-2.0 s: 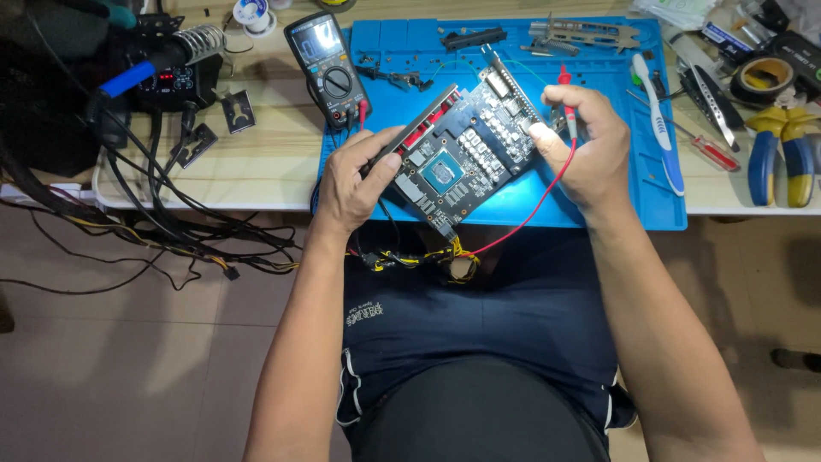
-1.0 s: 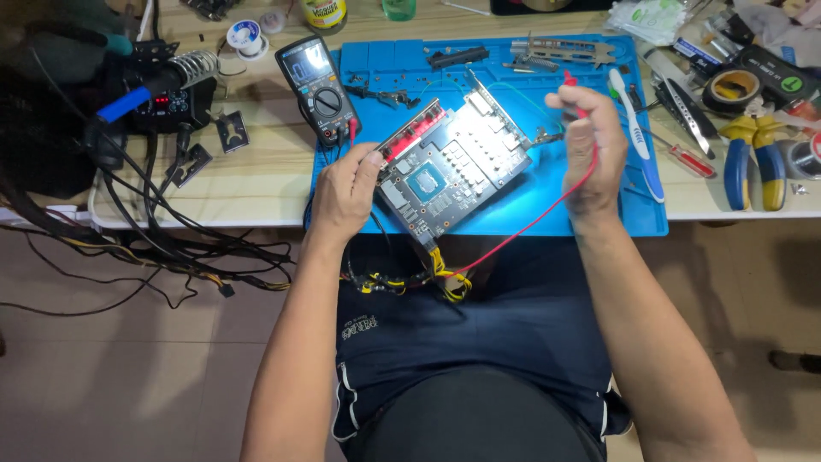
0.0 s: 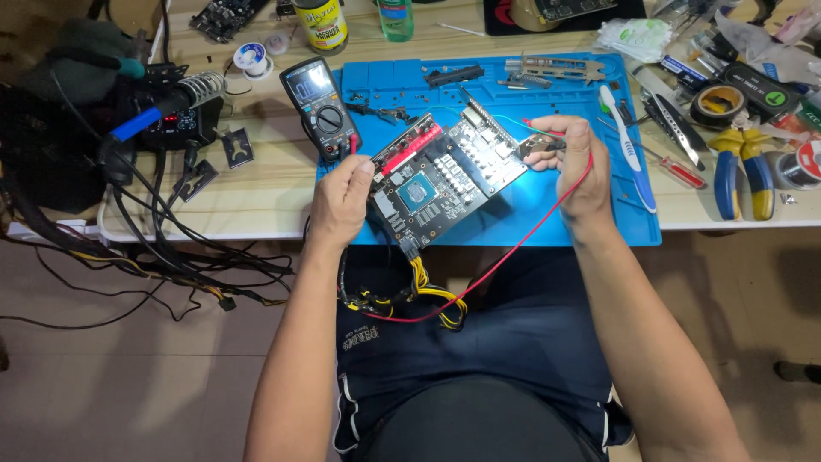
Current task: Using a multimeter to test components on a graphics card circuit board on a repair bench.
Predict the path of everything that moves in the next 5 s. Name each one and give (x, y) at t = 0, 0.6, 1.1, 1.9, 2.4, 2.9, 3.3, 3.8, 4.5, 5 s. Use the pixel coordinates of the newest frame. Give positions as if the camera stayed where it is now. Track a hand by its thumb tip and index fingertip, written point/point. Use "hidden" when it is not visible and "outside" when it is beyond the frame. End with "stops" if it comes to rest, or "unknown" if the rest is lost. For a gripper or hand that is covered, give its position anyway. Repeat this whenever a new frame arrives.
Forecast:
yellow and black power cable: (421, 284) (434, 282) stops
left hand: (366, 167)/(379, 173) (361, 167)/(377, 158) (371, 169)/(382, 156) (374, 172)/(379, 161) (375, 173)/(377, 160) (378, 177)/(375, 159) (364, 181)/(375, 163) (363, 184)/(375, 162) (384, 193)/(379, 154) (393, 198)/(382, 152)
right hand: (586, 120)/(537, 122) (533, 137)/(530, 123) stops

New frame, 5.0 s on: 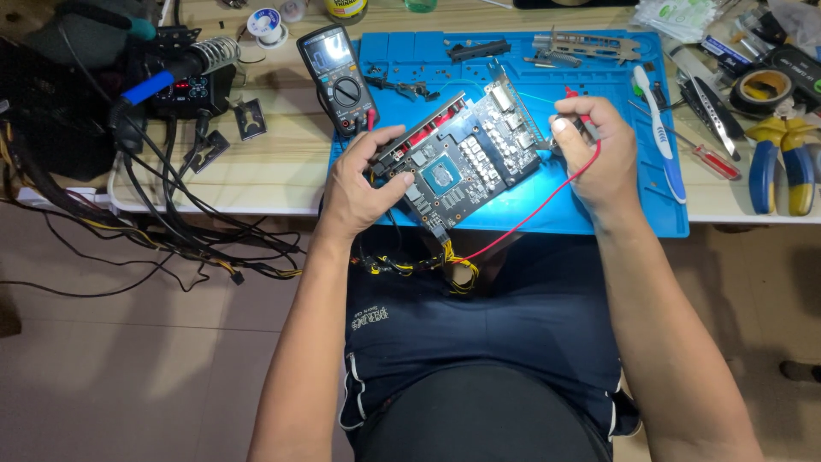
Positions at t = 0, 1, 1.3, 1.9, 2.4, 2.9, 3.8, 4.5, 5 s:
black graphics card: (466, 160) (468, 169) (495, 161) (498, 160) (509, 163) (509, 163) (515, 162) (523, 156) (507, 158)
red PCIe riser board: (428, 127) (434, 125) (467, 113) (471, 114) (488, 118) (488, 115) (496, 113) (512, 104) (491, 109)
red multimeter probe with lead: (582, 117) (567, 129) (598, 128) (607, 132) (618, 132) (618, 134) (613, 137) (607, 143) (598, 145)
yellow and black power cable: (452, 261) (440, 269) (461, 259) (462, 253) (471, 251) (471, 251) (474, 254) (472, 246) (463, 247)
left hand: (412, 178)/(402, 129) (396, 150)/(402, 138) (431, 142)/(437, 127) (439, 137)/(438, 124) (450, 138)/(452, 119) (452, 138)/(453, 119) (456, 132)/(456, 111) (468, 125)/(468, 104) (454, 127)/(450, 108)
right hand: (556, 122)/(555, 110) (526, 161)/(544, 125) (558, 154)/(572, 137) (571, 145)/(580, 140) (584, 142)/(593, 139) (584, 141)/(593, 138) (583, 140)/(593, 135) (581, 125)/(597, 153) (572, 127)/(586, 146)

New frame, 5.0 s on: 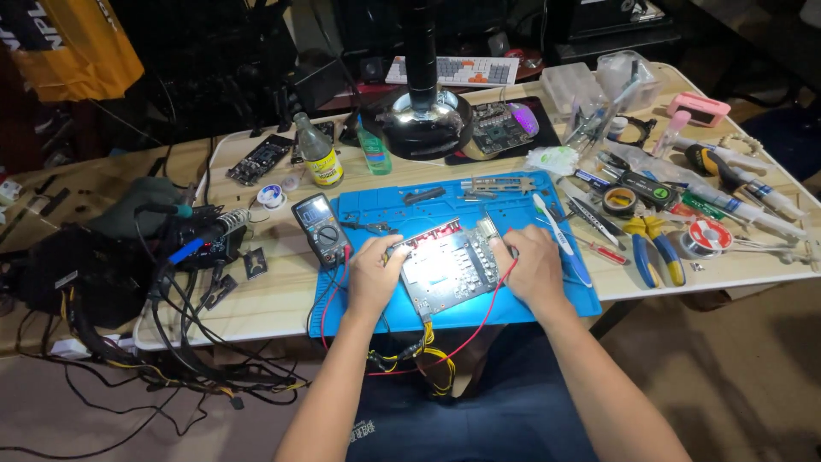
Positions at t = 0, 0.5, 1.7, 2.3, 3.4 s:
red PCIe riser board: (431, 235) (434, 234) (391, 249) hidden hidden
left hand: (406, 250)/(401, 237) (448, 235)/(434, 239) (390, 233)/(380, 225) (403, 261)/(407, 245) (395, 249)/(400, 241)
right hand: (492, 241)/(508, 252) (491, 242)/(503, 248) (499, 245)/(508, 255) (509, 239)/(514, 245) (496, 235)/(505, 250)

